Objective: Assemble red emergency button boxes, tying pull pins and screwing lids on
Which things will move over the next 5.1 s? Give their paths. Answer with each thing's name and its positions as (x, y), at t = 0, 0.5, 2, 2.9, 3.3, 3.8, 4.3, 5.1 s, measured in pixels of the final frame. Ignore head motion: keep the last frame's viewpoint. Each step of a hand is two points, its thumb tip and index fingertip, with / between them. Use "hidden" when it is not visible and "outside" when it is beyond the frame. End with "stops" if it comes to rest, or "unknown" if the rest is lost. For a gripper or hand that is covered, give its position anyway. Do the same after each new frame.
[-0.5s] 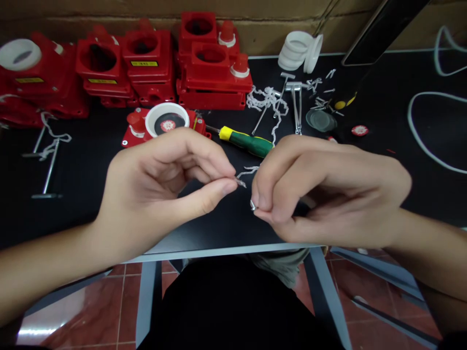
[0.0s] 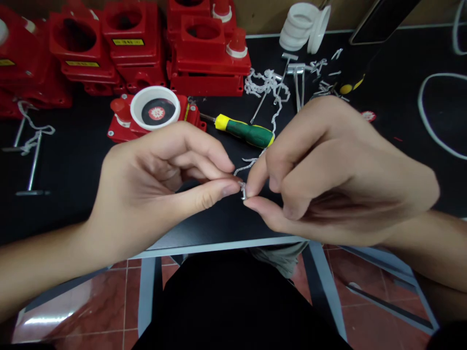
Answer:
short white string: (241, 173) (242, 172) (238, 171) (239, 182) (240, 191) (237, 186) (238, 180) (232, 163)
small silver screw: (244, 193) (244, 189) (240, 185) (240, 190) (242, 196) (238, 190) (238, 189) (199, 149)
green and yellow screwdriver: (235, 128) (235, 128) (235, 128) (235, 128) (235, 128) (235, 128) (235, 128) (244, 118)
left hand: (238, 192)/(232, 175) (237, 191)/(236, 177) (231, 188)/(239, 189) (242, 196)/(235, 201) (237, 207)/(236, 213) (233, 196)/(235, 191) (244, 202)/(241, 201) (239, 169)/(194, 167)
right hand: (250, 211)/(297, 220) (248, 188)/(289, 211) (243, 182)/(247, 197) (241, 186)/(244, 201) (242, 191)/(248, 208) (238, 190)/(245, 200) (237, 192)/(250, 197) (246, 128)/(240, 124)

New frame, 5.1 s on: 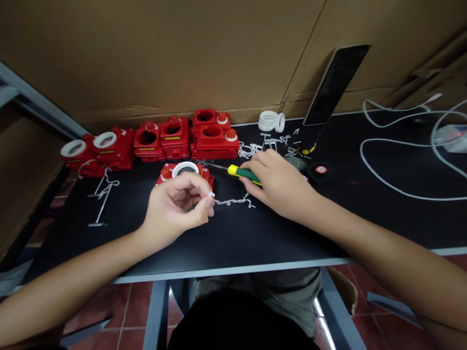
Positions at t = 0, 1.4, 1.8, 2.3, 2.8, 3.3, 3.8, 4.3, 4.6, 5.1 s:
short white string: (228, 202) (217, 197) (217, 198) (218, 198) (223, 194) (221, 194) stops
green and yellow screwdriver: (240, 173) (266, 188) (266, 188) (266, 187) (268, 181) (266, 180) (265, 182) (263, 185) (261, 187) (257, 189)
left hand: (230, 205)/(209, 204) (216, 201)/(207, 206) (213, 200)/(208, 203) (215, 202)/(210, 201) (221, 195)/(212, 196) (217, 208)/(218, 185) (213, 203)/(211, 182) (212, 203)/(210, 187) (212, 203)/(207, 189) (202, 206)/(211, 192)
right hand: (242, 179)/(239, 175) (263, 191)/(268, 189) (265, 190)/(269, 190) (264, 190)/(270, 189) (262, 184)/(270, 186) (264, 187)/(271, 185) (262, 188)/(269, 186) (260, 194)/(268, 189) (259, 193)/(264, 190) (256, 193)/(261, 196)

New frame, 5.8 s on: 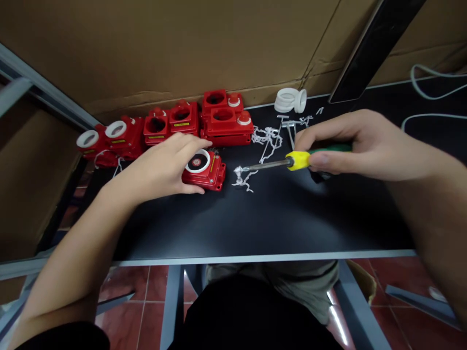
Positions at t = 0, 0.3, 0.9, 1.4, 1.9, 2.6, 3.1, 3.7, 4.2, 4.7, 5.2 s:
small silver screw: (239, 170) (236, 169) (236, 162) (232, 167) (232, 168) (229, 164) (226, 167) (229, 174) stops
green and yellow screwdriver: (301, 159) (291, 159) (288, 154) (281, 159) (278, 161) (274, 158) (267, 163) (268, 164) (268, 164) (267, 166) (267, 167)
red button box with white ring and labeled disc: (199, 169) (198, 165) (191, 147) (197, 153) (198, 156) (197, 155) (194, 156) (201, 163) stops
left hand: (207, 191)/(212, 146) (208, 187)/(207, 141) (208, 181)/(191, 125) (215, 185)/(201, 132) (215, 186)/(202, 136) (216, 179)/(202, 138) (213, 180)/(200, 145) (214, 183)/(207, 152) stops
right hand: (293, 165)/(298, 169) (288, 168)/(296, 170) (281, 162)/(290, 162) (277, 169)/(282, 165) (275, 171)/(280, 168) (270, 171)/(277, 158) (263, 168)/(271, 174) (266, 174)/(269, 156) (267, 177)/(269, 161) (263, 177)/(267, 164) (263, 170)/(266, 166)

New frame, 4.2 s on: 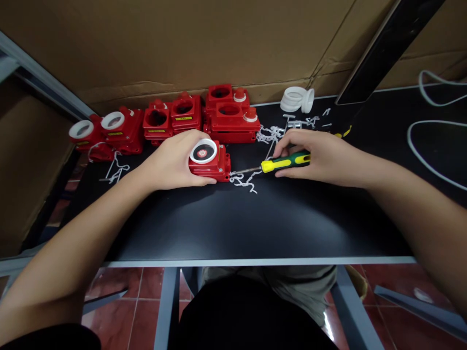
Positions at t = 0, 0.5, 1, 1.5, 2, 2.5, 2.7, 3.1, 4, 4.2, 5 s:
short white string: (239, 182) (239, 182) (239, 182) (240, 182) (239, 182) (239, 182) (239, 182) (239, 183) (235, 189) stops
green and yellow screwdriver: (274, 164) (273, 167) (273, 168) (273, 167) (272, 168) (272, 167) (272, 166) (273, 167) (272, 170) (272, 170) (269, 174)
left hand: (217, 182)/(210, 150) (216, 182)/(210, 150) (217, 182)/(210, 150) (216, 180)/(209, 148) (215, 179)/(210, 148) (215, 180)/(211, 149) (216, 180)/(211, 148) (217, 180)/(228, 171) (205, 185)/(228, 192) (205, 182)/(228, 194) (202, 181)/(224, 189)
right hand: (272, 178)/(274, 162) (268, 178)/(272, 164) (269, 170)/(271, 166) (271, 176)/(271, 165) (271, 180)/(273, 162) (270, 180)/(274, 165) (270, 179)/(274, 161) (270, 176)/(273, 162) (269, 181)/(269, 165) (272, 181)/(275, 167) (268, 172)/(268, 171)

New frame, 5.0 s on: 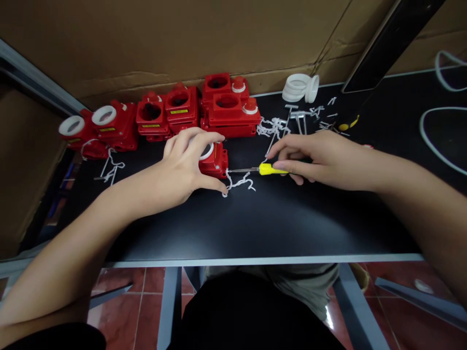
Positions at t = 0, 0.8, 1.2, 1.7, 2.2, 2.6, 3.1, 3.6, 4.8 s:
short white string: (233, 186) (233, 184) (233, 184) (233, 184) (233, 183) (232, 183) (219, 178) (227, 182) (231, 197)
green and yellow screwdriver: (271, 169) (271, 168) (271, 166) (271, 168) (271, 167) (271, 167) (295, 148) (291, 183) (290, 187)
red button box with white ring and labeled disc: (207, 159) (207, 159) (207, 159) (208, 159) (207, 158) (208, 158) (200, 155) (184, 152) (184, 151)
left hand: (200, 177)/(224, 185) (201, 185)/(226, 184) (197, 179)/(224, 185) (198, 175)/(225, 188) (200, 173)/(220, 181) (197, 174)/(223, 181) (190, 175)/(196, 180) (220, 177)/(219, 175) (228, 193)/(234, 195)
right hand: (269, 167)/(269, 166) (269, 171)/(258, 161) (270, 177)/(264, 157) (270, 168)/(258, 154) (274, 178)/(264, 158) (272, 174)/(257, 150) (300, 151)/(295, 149) (288, 193)/(294, 183) (271, 170)/(276, 182)

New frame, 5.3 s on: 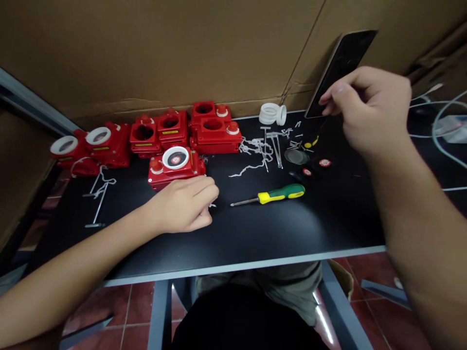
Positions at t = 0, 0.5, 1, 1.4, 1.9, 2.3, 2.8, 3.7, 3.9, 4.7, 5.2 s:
short white string: (212, 205) (222, 201) (220, 200) (219, 195) (216, 198) (214, 201) (226, 198) (231, 199) (232, 196) (215, 208) hidden
metal T-shaped pull pin: (279, 149) (279, 149) (273, 154) (273, 147) (277, 137) (284, 126) (229, 193) (239, 198) (239, 195) (233, 200) (234, 201)
metal T-shaped pull pin: (275, 150) (275, 150) (270, 154) (271, 156) (263, 160) stops
left hand: (201, 198)/(205, 210) (219, 198)/(217, 199) (227, 200)/(230, 203) (235, 200)/(236, 203) (245, 201)/(233, 210) (242, 211)/(225, 210) (239, 204)/(219, 204) (245, 210)/(223, 208) (243, 203)/(231, 206) (227, 201)/(229, 207) (229, 200)/(228, 204)
right hand: (330, 89)/(319, 105) (280, 151)/(269, 152) (276, 157)/(272, 162) (275, 151)/(265, 149) (275, 139)/(270, 141) (297, 130)/(276, 130) (245, 203)/(232, 205) (247, 204)/(234, 207) (251, 198)/(239, 198) (247, 204)/(242, 204) (248, 205)/(239, 204)

